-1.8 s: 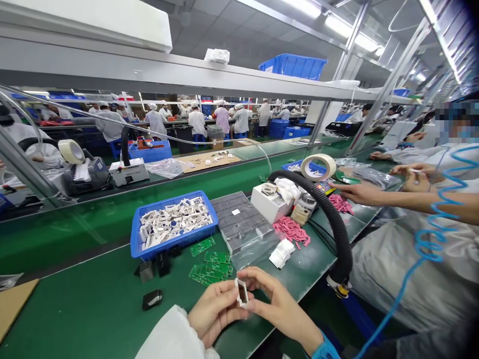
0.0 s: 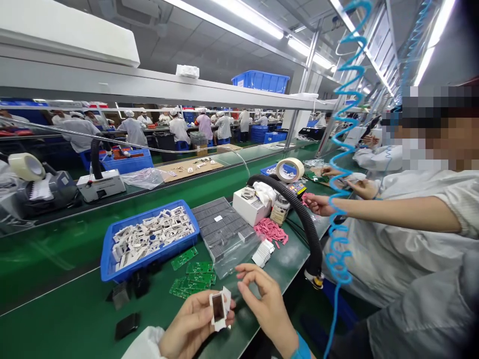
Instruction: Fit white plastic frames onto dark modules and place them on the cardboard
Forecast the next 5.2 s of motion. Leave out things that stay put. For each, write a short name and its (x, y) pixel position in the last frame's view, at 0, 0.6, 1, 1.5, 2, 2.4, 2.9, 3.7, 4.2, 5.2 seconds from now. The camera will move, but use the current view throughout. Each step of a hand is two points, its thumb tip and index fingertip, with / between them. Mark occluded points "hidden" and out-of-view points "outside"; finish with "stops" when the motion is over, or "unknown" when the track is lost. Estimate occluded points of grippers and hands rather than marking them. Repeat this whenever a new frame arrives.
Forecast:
white plastic frame: (218, 310) (206, 304) (213, 302) (211, 305) (212, 298) (214, 296) (218, 300) (221, 312) (217, 301) (223, 294)
dark glass display module: (218, 308) (205, 303) (213, 301) hidden hidden hidden hidden hidden hidden (222, 294)
white backlight plate: (226, 298) (218, 293) (225, 292) (214, 303) (213, 297) (215, 296) (219, 301) (222, 313) (218, 302) hidden
pink connector strip: hidden hidden hidden hidden hidden (275, 244) (257, 263) (224, 296) (215, 288) hidden
left hand: (214, 308)/(227, 299) (200, 304)/(220, 289) (211, 298)/(223, 293) (212, 299)/(220, 294) (213, 291)/(221, 289) (210, 287)/(220, 278) (217, 293)/(221, 287) (219, 304)/(227, 297) (215, 294)/(218, 287) (222, 301)/(221, 283)
right hand: (242, 285)/(244, 293) (222, 312)/(223, 283) (227, 303)/(224, 281) (221, 319)/(209, 303) (220, 312)/(209, 297) (275, 244)/(280, 248) (262, 267)/(261, 269) (226, 296)/(230, 296) (220, 314)/(220, 309) (242, 288)/(237, 297)

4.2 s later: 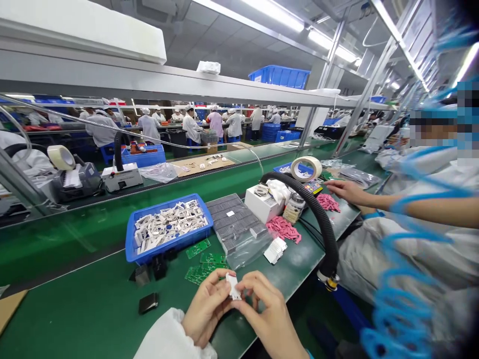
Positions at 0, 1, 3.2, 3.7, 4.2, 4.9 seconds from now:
white plastic frame: (233, 287) (238, 282) hidden hidden (237, 274) (239, 281)
right hand: (236, 300)/(236, 295) (257, 278)/(252, 287) (323, 181)/(320, 182) (322, 196)/(318, 198) (340, 218)/(337, 222) (241, 276)/(246, 286)

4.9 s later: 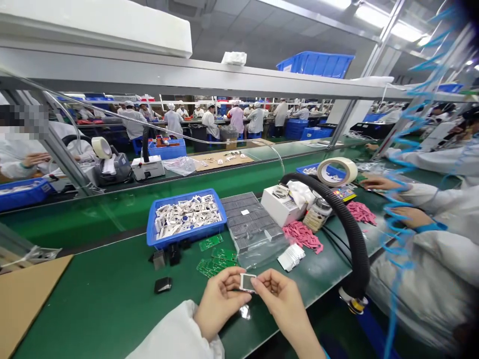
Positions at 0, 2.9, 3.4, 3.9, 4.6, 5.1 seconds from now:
white plastic frame: (249, 282) hidden hidden (195, 304) (155, 308) (177, 256)
dark glass display module: (249, 282) hidden hidden (194, 305) hidden hidden
white backlight plate: hidden hidden hidden hidden (156, 308) (177, 256)
right hand: (251, 278)/(256, 288) (349, 188)/(347, 191) (372, 207)/(363, 211) (219, 313)/(221, 285) (219, 245)/(213, 242) (215, 240)/(219, 242)

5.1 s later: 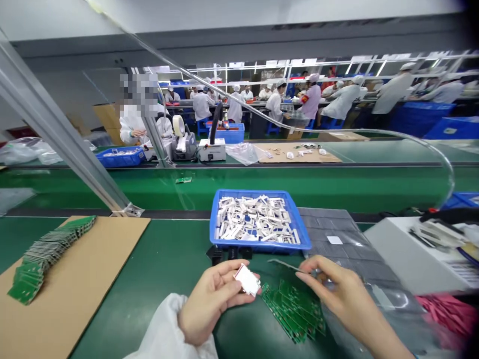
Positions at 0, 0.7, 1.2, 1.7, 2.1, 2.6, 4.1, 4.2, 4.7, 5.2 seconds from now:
white plastic frame: (248, 280) (208, 237) (186, 214) hidden hidden hidden hidden hidden hidden hidden
green circuit board: (287, 265) (251, 290) (198, 215) (297, 225) (407, 236) stops
dark glass display module: hidden hidden hidden hidden hidden (216, 308) outside outside outside outside
left hand: (248, 279)/(249, 264) (248, 279)/(245, 258) (184, 209)/(182, 203) (212, 196)/(209, 187) (196, 225)/(197, 216) (216, 310)/(224, 305) outside outside outside outside
right hand: (298, 275)/(303, 280) (252, 296)/(269, 302) (274, 277)/(273, 296) (273, 282)/(278, 299) (291, 270)/(286, 285) outside outside outside outside outside

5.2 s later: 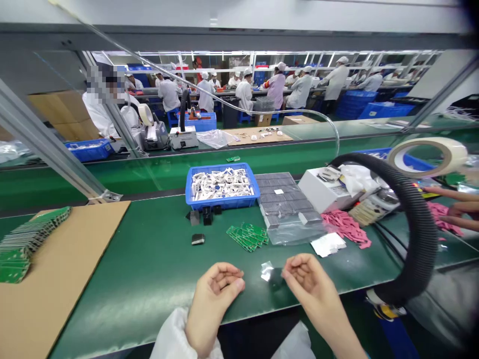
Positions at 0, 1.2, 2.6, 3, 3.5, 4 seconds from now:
dark glass display module: (276, 278) (266, 306) (289, 262) (285, 263) (262, 293) (255, 272)
white plastic frame: hidden hidden (236, 207) (251, 279) (257, 296) (255, 273)
left hand: (243, 276)/(238, 273) (256, 291)/(261, 301) (232, 202)/(230, 210) (256, 279)/(253, 268) (262, 295)/(264, 290) (253, 264)/(262, 266)
right hand: (282, 270)/(291, 269) (271, 327)/(259, 293) (285, 266)/(285, 255) (284, 267)/(284, 255) (263, 305)/(255, 281) (313, 263)/(306, 254)

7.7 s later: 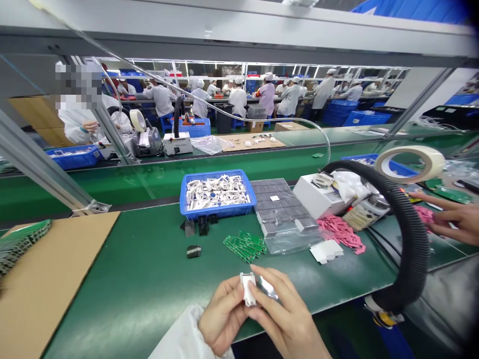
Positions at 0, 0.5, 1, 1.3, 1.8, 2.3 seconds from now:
white plastic frame: (248, 289) (254, 288) (256, 289) (256, 291) (259, 293) (259, 296)
white backlight plate: (249, 289) (254, 289) (256, 290) (256, 292) (259, 294) (259, 297)
pink connector strip: hidden hidden (352, 240) (352, 238) (261, 280) (260, 280)
right hand: (257, 306)/(247, 286) (340, 253)/(340, 242) (353, 239)/(351, 243) (352, 237)/(351, 240) (279, 292)/(271, 289) (265, 284)/(260, 281)

